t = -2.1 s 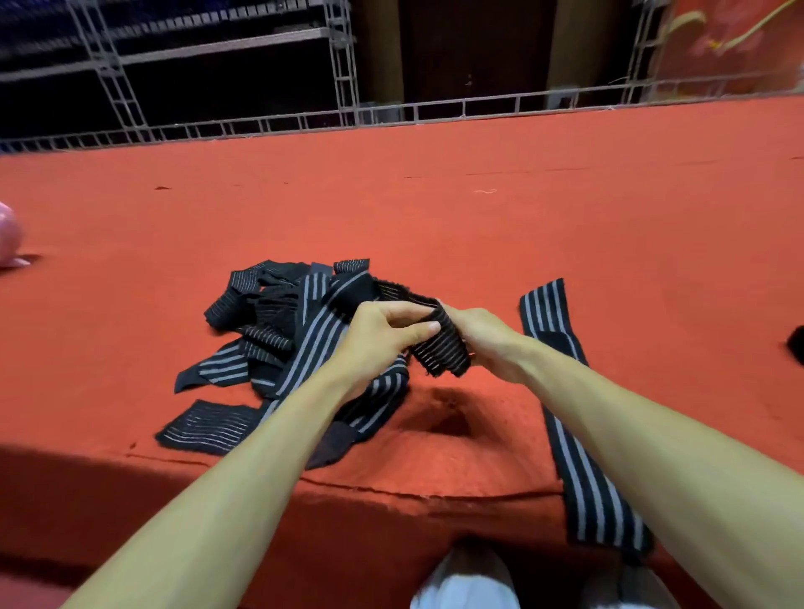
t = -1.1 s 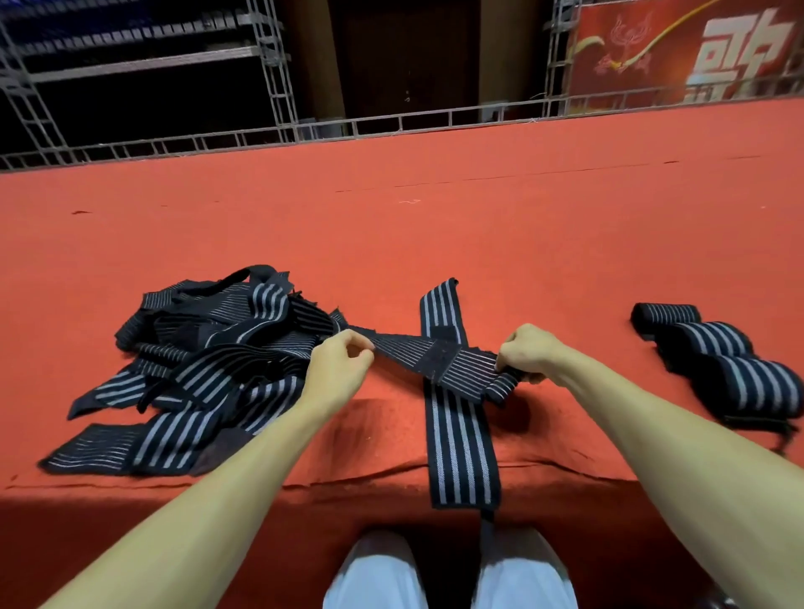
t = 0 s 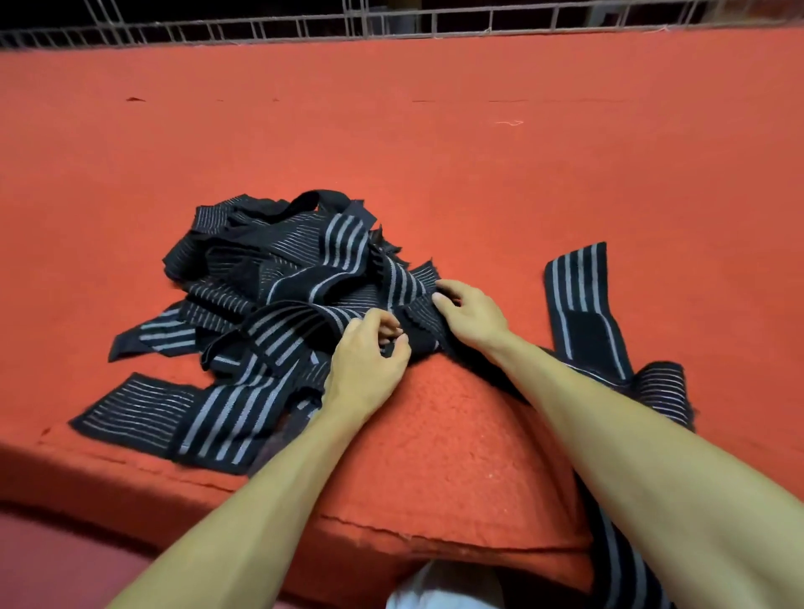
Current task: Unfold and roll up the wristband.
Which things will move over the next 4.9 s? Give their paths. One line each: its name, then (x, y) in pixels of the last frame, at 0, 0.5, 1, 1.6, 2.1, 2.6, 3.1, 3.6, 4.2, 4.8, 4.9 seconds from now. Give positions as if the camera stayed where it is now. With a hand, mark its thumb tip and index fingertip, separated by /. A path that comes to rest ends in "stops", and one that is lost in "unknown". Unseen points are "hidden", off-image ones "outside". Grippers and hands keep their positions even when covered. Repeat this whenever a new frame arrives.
black wristband with thin stripes: (477, 357) (491, 366) (549, 385) outside hidden (789, 474) (710, 490) (768, 546) stops
black wrist wrap with wide grey stripes: hidden (420, 312) (420, 312) (420, 312) (420, 312) (420, 312) (420, 312) (420, 312) (418, 323) (539, 352) (566, 388)
left hand: (402, 336)/(399, 328) (403, 336)/(402, 323) (405, 340)/(405, 327) (598, 358)/(640, 265) outside (730, 440)/(705, 427) (687, 416)/(658, 399) (508, 379)/(529, 366) (397, 373)/(389, 351) (483, 352)/(479, 367) (448, 336)/(462, 339)
right hand: (432, 297)/(432, 283) (454, 305)/(461, 310) (533, 310)/(537, 315) (779, 262)/(789, 144) outside (783, 311)/(785, 305) (689, 339)/(694, 339) (633, 329)/(607, 307) (430, 304)/(433, 311) (522, 300)/(532, 289) (548, 340)/(562, 325)

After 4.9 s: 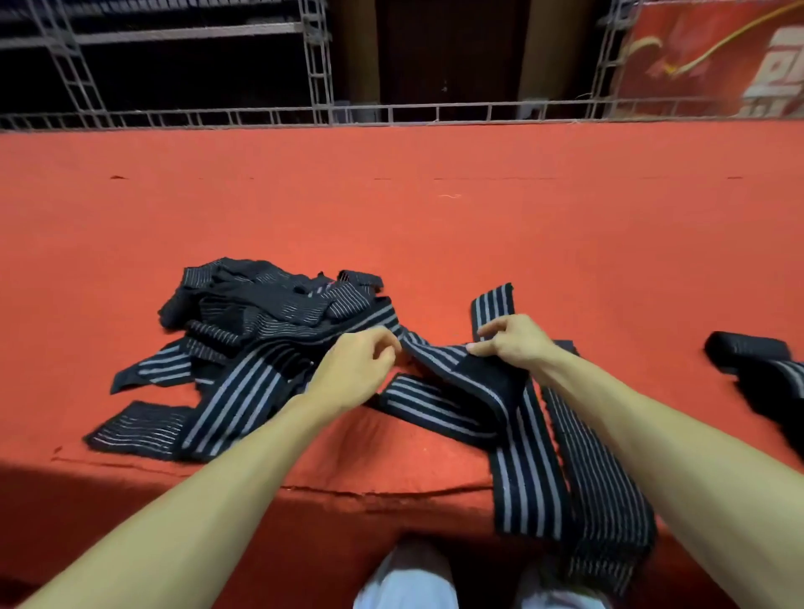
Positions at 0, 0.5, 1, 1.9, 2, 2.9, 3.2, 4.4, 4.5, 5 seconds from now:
black wrist wrap with wide grey stripes: (477, 383) (471, 395) (452, 401) (517, 342) (524, 336) (441, 389) (441, 404) (449, 409) (449, 408) (441, 402)
left hand: (389, 348)/(400, 350) (367, 359)/(385, 330) (366, 355)/(379, 341) unknown
right hand: (463, 350)/(475, 340) (427, 344)/(442, 351) (400, 353)/(422, 353) (547, 251)/(541, 248) (565, 249)/(566, 235) (476, 299)/(472, 281) (466, 294)/(463, 285) (546, 427)/(556, 433) (546, 411)/(549, 417) (514, 324)/(509, 330)

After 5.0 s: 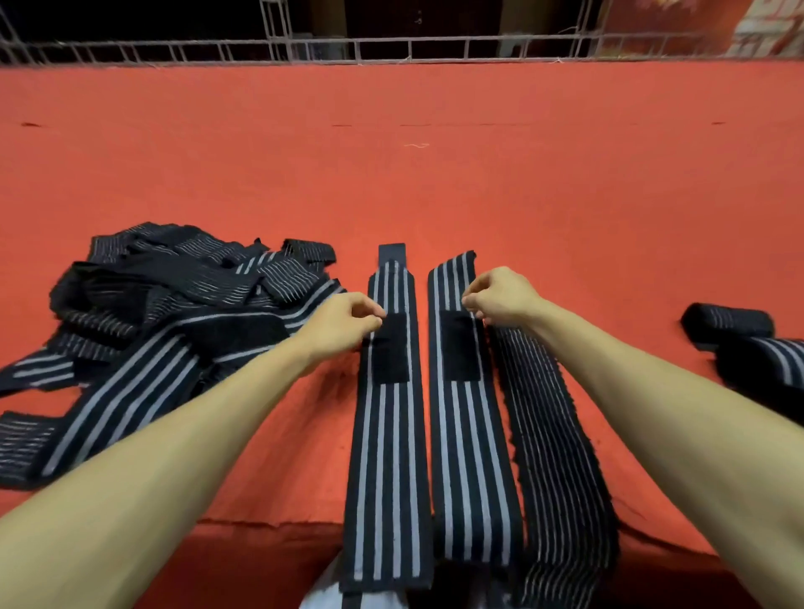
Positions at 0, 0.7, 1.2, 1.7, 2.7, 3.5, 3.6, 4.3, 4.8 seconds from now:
black wrist wrap with wide grey stripes: (467, 408) (462, 366) (453, 350) (461, 384) (460, 387) (451, 318) (445, 315) (404, 361) (407, 359)
left hand: (376, 321)/(383, 319) (400, 283)/(406, 288) (425, 264)/(418, 264) (445, 301)/(448, 295) (455, 300)/(452, 301) (450, 228)/(456, 236) (443, 233)/(452, 239) (368, 296)/(367, 281) (373, 271)/(378, 274)
right hand: (471, 299)/(466, 306) (469, 256)/(472, 267) (447, 257)/(443, 240) (487, 320)/(477, 307) (507, 285)/(511, 283) (457, 157)/(458, 152) (450, 135)/(460, 136) (405, 262)/(411, 259) (397, 268)/(404, 267)

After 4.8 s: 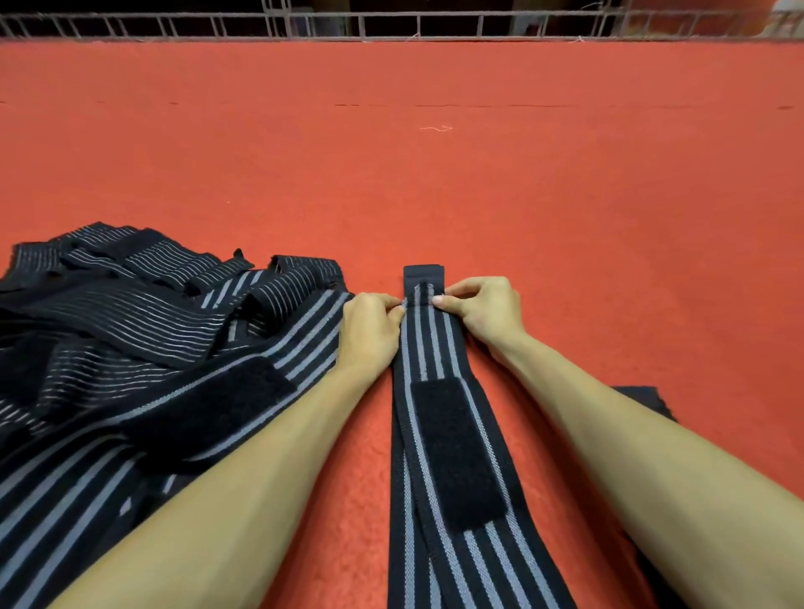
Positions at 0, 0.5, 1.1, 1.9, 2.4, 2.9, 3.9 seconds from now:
black wrist wrap with wide grey stripes: (457, 452) (459, 465) hidden outside (504, 574) (511, 585) (516, 539)
black wrist wrap with wide grey stripes: (408, 527) (413, 568) hidden hidden (524, 608) outside (540, 588)
left hand: (398, 302)/(403, 303) (412, 288)/(411, 295) unknown
right hand: (431, 297)/(439, 295) (454, 292)/(452, 292) unknown

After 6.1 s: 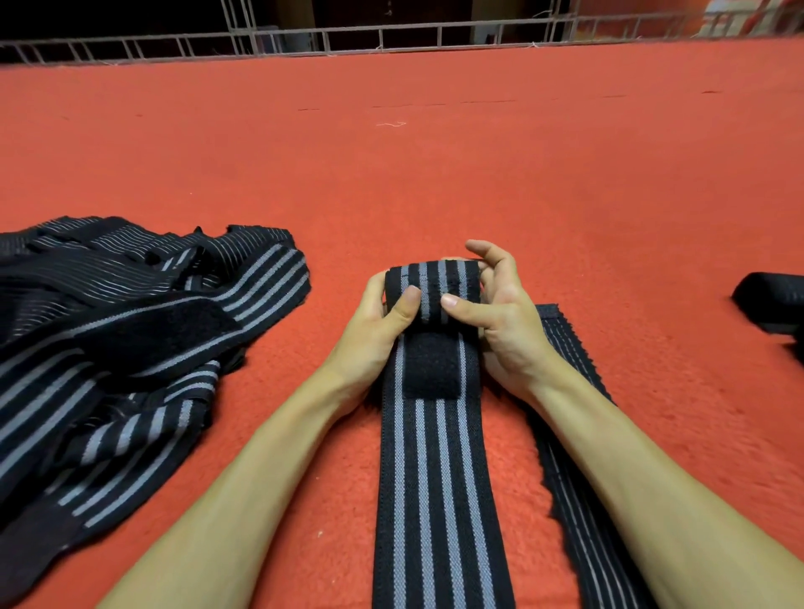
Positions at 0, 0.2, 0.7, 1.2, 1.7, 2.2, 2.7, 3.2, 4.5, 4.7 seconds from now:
black wrist wrap with wide grey stripes: hidden hidden (434, 352) (436, 343) (434, 329) (439, 323) (435, 309) (432, 292) (705, 384) outside
black wrist wrap with wide grey stripes: hidden hidden (431, 352) (434, 343) (431, 329) (437, 323) (433, 309) (429, 292) (698, 383) (800, 411)

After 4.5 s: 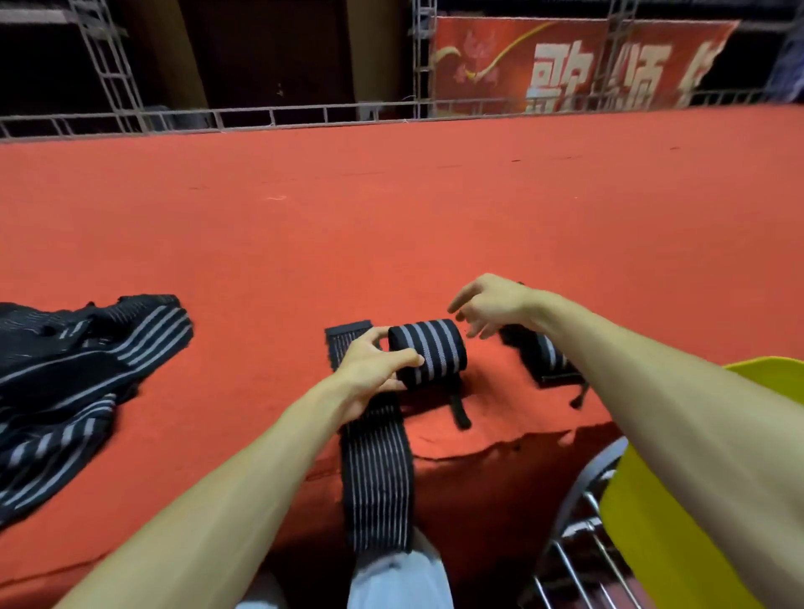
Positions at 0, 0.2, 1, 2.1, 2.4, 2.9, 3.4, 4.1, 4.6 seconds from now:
black wrist wrap with wide grey stripes: (430, 349) (481, 355) (506, 355) stops
black wrist wrap with wide grey stripes: (426, 349) (478, 355) (503, 355) stops
black wrist wrap with wide grey stripes: (57, 377) (57, 377) (57, 377) (27, 387) (76, 352) (288, 342) (321, 385) (346, 396) (335, 390)
black wristband with thin stripes: hidden hidden hidden (84, 314) (84, 314) (84, 314) (84, 314) (209, 329) (200, 341)
left hand: (421, 364)/(408, 336) (476, 366)/(459, 342) (366, 346)/(365, 335) outside (40, 360)/(38, 376) (211, 413)/(216, 399) (248, 390)/(251, 397) (246, 342)/(248, 335) (176, 375)/(197, 334)
right hand: (470, 320)/(449, 320) (530, 304)/(513, 312) (438, 312)/(422, 310) (103, 366)/(110, 378) (151, 330)/(134, 326) (308, 309)/(302, 307) (337, 353)/(330, 356) (301, 338)/(323, 325) (306, 307)/(325, 306)

